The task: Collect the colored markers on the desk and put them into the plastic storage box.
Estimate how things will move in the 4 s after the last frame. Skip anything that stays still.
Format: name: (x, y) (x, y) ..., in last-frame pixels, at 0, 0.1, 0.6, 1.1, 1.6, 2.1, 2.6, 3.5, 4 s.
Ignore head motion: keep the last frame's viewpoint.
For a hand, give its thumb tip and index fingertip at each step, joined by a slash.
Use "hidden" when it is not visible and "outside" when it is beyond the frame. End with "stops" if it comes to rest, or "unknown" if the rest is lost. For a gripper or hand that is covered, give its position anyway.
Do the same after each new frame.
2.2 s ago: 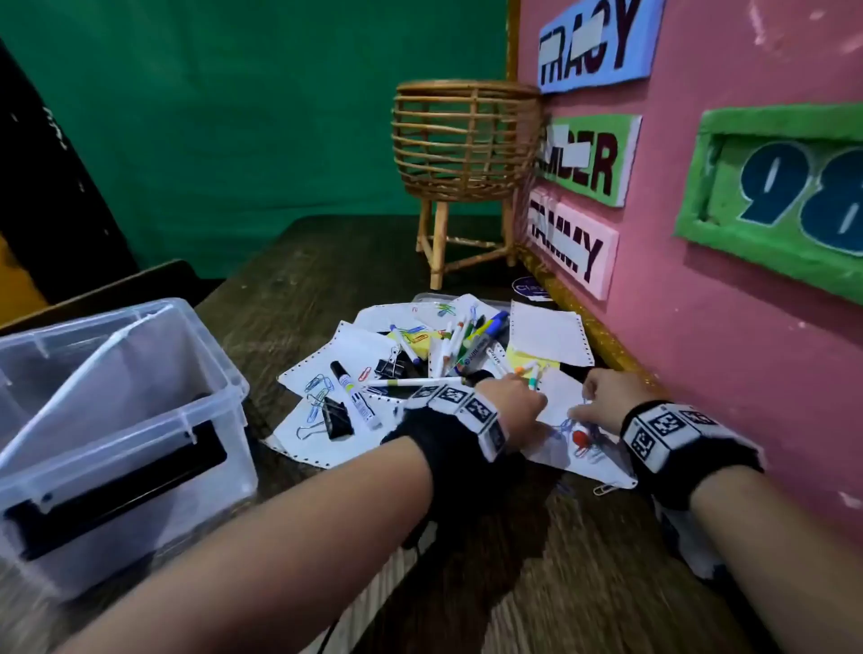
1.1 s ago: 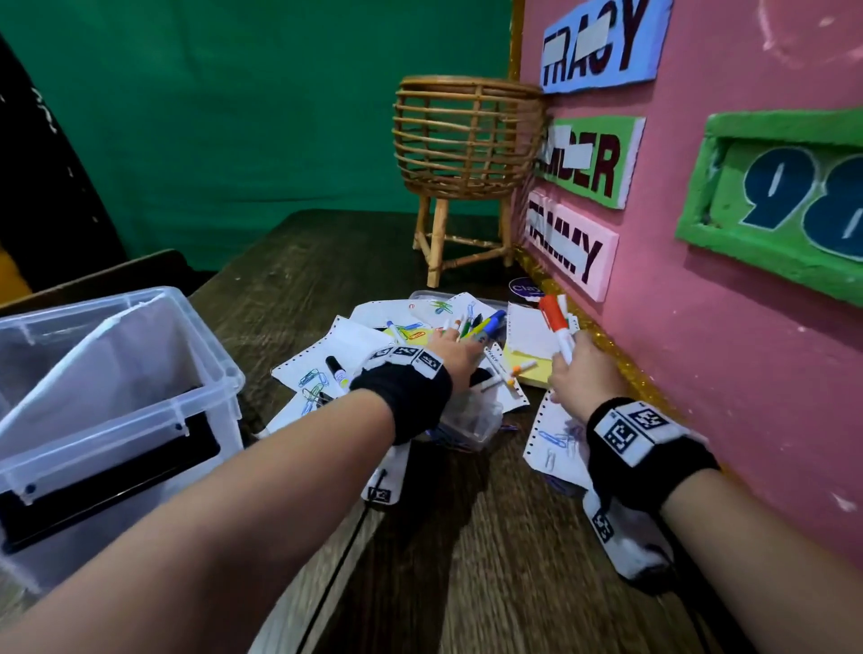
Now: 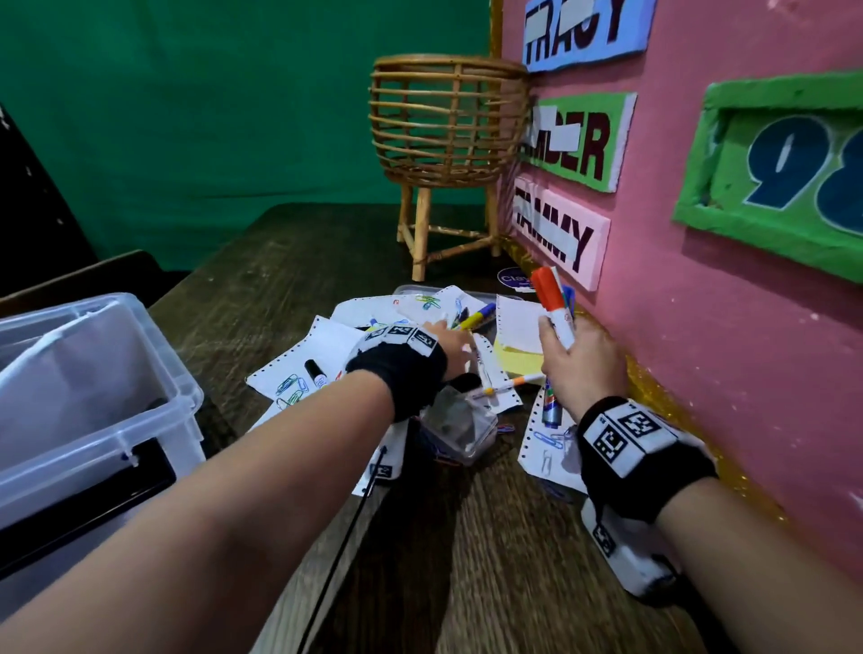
red-capped white marker: (557, 313) (558, 311) (567, 318) (561, 318) (539, 338) (528, 334) (536, 327) (503, 333) (497, 332)
blue-capped marker: (556, 384) (551, 391) (549, 410) (547, 431) (546, 454) (536, 450) hidden hidden hidden
yellow marker with blue cap: (473, 320) (473, 320) (473, 320) (465, 333) (465, 399) (493, 377) (530, 380) (492, 364) (474, 353)
black-capped white marker: (317, 373) (317, 373) (317, 373) (317, 373) (317, 373) (317, 373) (317, 373) (390, 372) (442, 370)
white pen with teal band: (566, 299) (568, 299) (578, 299) (571, 298) (551, 306) (529, 314) hidden hidden hidden
left hand: (466, 354)/(470, 344) (462, 359)/(456, 352) (470, 351)/(471, 330) (453, 318)/(437, 342) (433, 397)/(436, 412) (484, 427)/(446, 429) (414, 405)/(396, 401) (350, 423)/(333, 403) (450, 387)/(457, 383)
right hand: (544, 312)/(550, 333) (544, 310)/(550, 330) (552, 324)/(567, 327) (529, 318)/(545, 330) (501, 338)/(519, 370) (477, 373)/(508, 372) (508, 354)/(518, 351) (450, 351)/(469, 352) (423, 333)/(436, 365)

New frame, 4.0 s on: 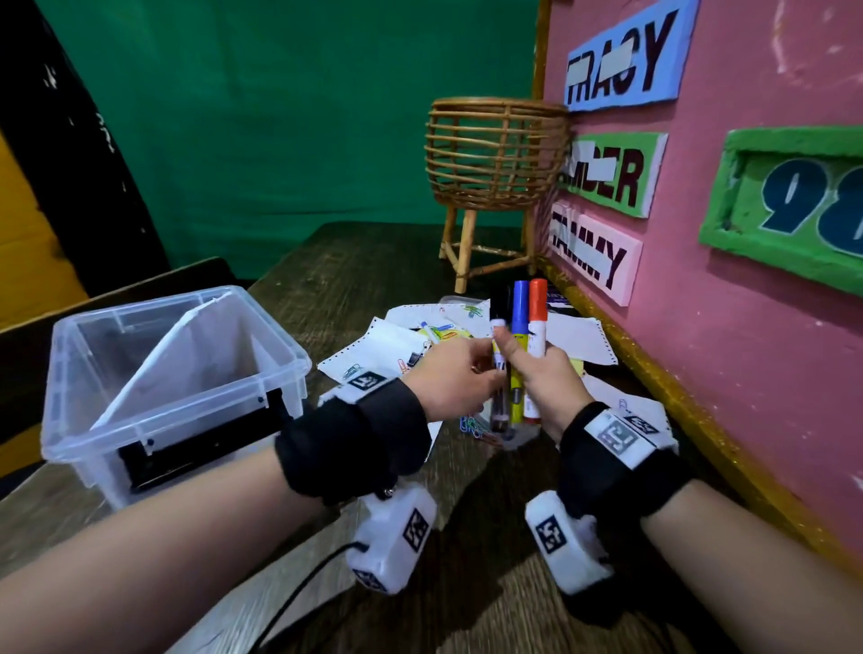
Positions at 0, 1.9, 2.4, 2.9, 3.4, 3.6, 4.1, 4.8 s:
red-capped white marker: (537, 337) hidden (283, 444) stops
yellow marker with blue cap: (518, 351) (227, 334) (271, 449) stops
black-capped white marker: (499, 353) (212, 341) hidden hidden hidden hidden hidden hidden
white pen with orange band: (547, 394) (547, 394) (547, 394) (547, 394) (521, 401) (511, 403) (551, 441) (568, 341)
white pen with olive band: (434, 378) (434, 378) (434, 378) (452, 382) (467, 386) hidden hidden hidden
left hand: (503, 370)/(507, 369) (246, 356)/(240, 361) unknown

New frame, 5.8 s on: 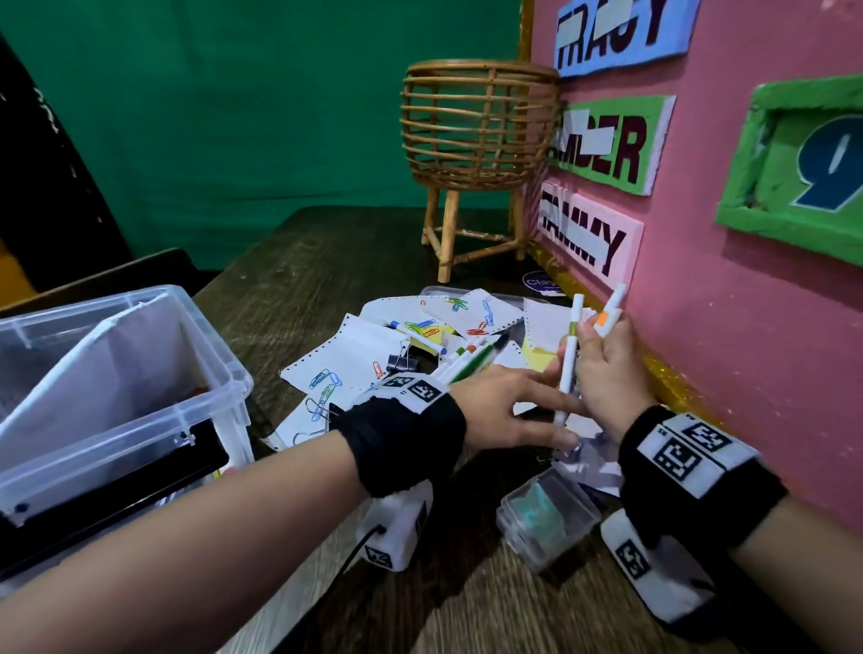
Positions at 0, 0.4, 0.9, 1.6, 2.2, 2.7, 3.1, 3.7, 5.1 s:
white pen with olive band: (569, 359) (605, 330) (592, 347) hidden hidden hidden hidden hidden hidden
bunch of thin white pens: hidden hidden hidden (592, 374) (614, 369) (584, 364) (601, 369) (611, 352) (595, 388)
green pencil: (475, 361) (482, 356) (479, 361) (577, 455) (560, 404) (547, 363) (590, 369) hidden hidden
white pen with brown band: hidden hidden (479, 369) (479, 369) (479, 369) (511, 362) (533, 357) (562, 351) (534, 388)
small clear plastic case: (547, 516) (547, 516) (547, 516) (547, 516) (520, 532) stops
left hand: (570, 438)/(585, 411) (474, 361)/(461, 367) (455, 366)/(446, 341) (548, 399)/(538, 396) (516, 411)/(522, 401) (541, 339)/(542, 339) (486, 366)/(467, 361) (556, 368)/(545, 372) (435, 355)/(421, 348)
right hand: (581, 315)/(583, 318) (571, 327)/(595, 331) (563, 339)/(572, 357) (583, 339)/(587, 358) (596, 342)/(619, 338) (530, 371)/(545, 366) (575, 337)/(579, 344) (577, 317)/(589, 351) (568, 360)/(567, 370)

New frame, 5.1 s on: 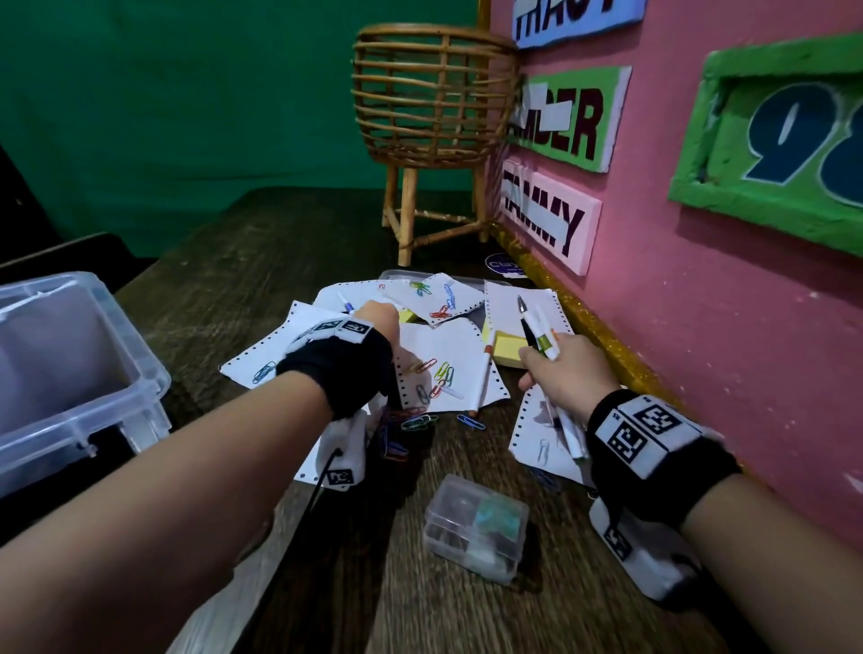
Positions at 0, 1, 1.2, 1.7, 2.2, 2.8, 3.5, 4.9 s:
bunch of thin white pens: (553, 371) (566, 347) (570, 342) (561, 344) (557, 341) (480, 358) (477, 346) hidden
green pencil: hidden hidden hidden hidden (558, 263) (515, 310) (532, 269) hidden
white pen with blue band: hidden hidden (494, 321) (509, 360) (530, 310) (464, 344) (460, 331) hidden
white pen with brown band: (483, 373) (483, 373) (483, 373) (507, 356) (540, 332) hidden hidden hidden
left hand: (392, 342)/(377, 335) (415, 263)/(406, 275) (457, 299)/(459, 318) (506, 392)/(482, 398) (550, 377)/(546, 391) (465, 476)/(485, 456) (450, 471)/(474, 455) unknown
right hand: (525, 343)/(525, 354) (540, 350)/(549, 351) (547, 341)/(557, 346) (529, 331)/(551, 335) (498, 306)/(505, 310) (415, 350)/(421, 351) (406, 343)/(415, 337) unknown

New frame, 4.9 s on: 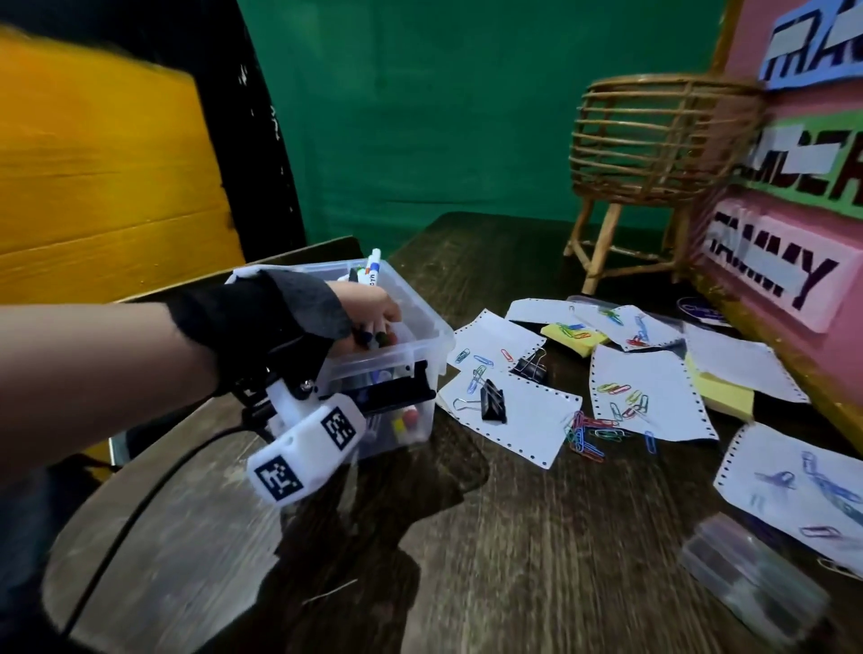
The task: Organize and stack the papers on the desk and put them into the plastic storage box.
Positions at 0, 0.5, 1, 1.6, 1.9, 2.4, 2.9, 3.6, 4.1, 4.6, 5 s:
white perforated paper sheet: (798, 492) (798, 492) (798, 492) (776, 475) (772, 466) (817, 405) (793, 401) (810, 359) (858, 379) (824, 394) (811, 383)
white perforated paper sheet: (512, 411) (512, 411) (538, 403) (582, 411) (590, 417) (617, 351) (666, 405) (758, 360) (799, 447) hidden hidden
white perforated paper sheet: (647, 392) (647, 392) (647, 392) (647, 392) (647, 392) (647, 392) (647, 392) (647, 392) (647, 392) (661, 384) (697, 318)

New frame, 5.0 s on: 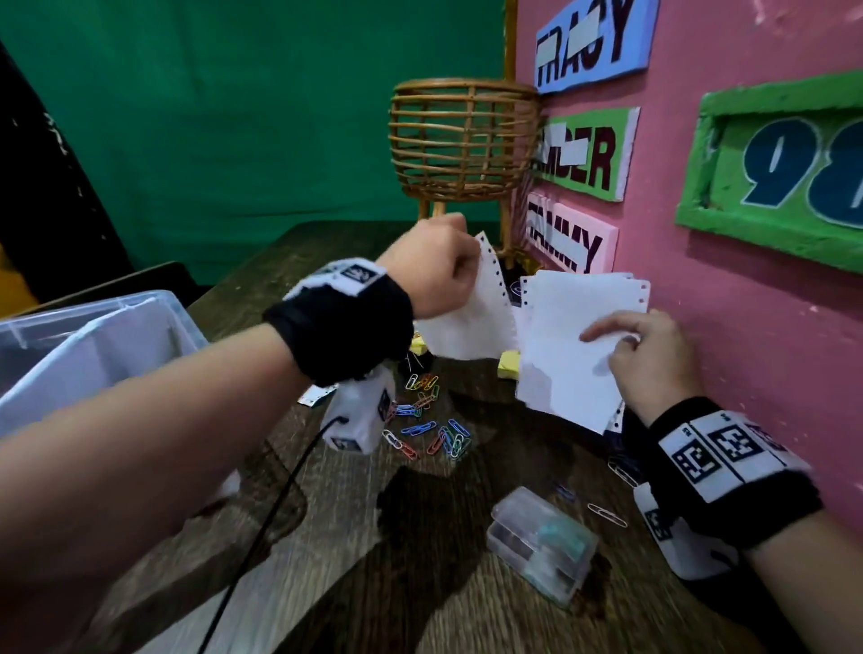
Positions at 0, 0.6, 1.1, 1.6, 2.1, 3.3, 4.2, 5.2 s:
white perforated paper sheet: (577, 348) (553, 355) (551, 345) (579, 323) (597, 309) (603, 290) (604, 335) (637, 300)
white perforated paper sheet: (472, 307) (549, 358) hidden hidden hidden hidden hidden hidden
white perforated paper sheet: (316, 392) (316, 392) (372, 349) (366, 360) (377, 372) (461, 301) hidden hidden
white perforated paper sheet: (518, 335) (518, 335) (518, 335) (518, 335) (518, 335) (518, 335) (528, 330) (508, 351)
left hand: (461, 262)/(462, 278) (453, 326)/(467, 307) (384, 385)/(364, 380) (352, 399)/(338, 398) (391, 405)/(349, 400) (462, 256)/(474, 265) (517, 391)/(533, 342) (521, 404)/(490, 371)
right hand: (639, 344)/(588, 322) (583, 340)/(578, 295) (590, 347)/(564, 329) (590, 347)/(590, 307) (586, 348)/(605, 304) (556, 327)/(602, 287) (619, 356)/(658, 258) (612, 350)/(639, 296)

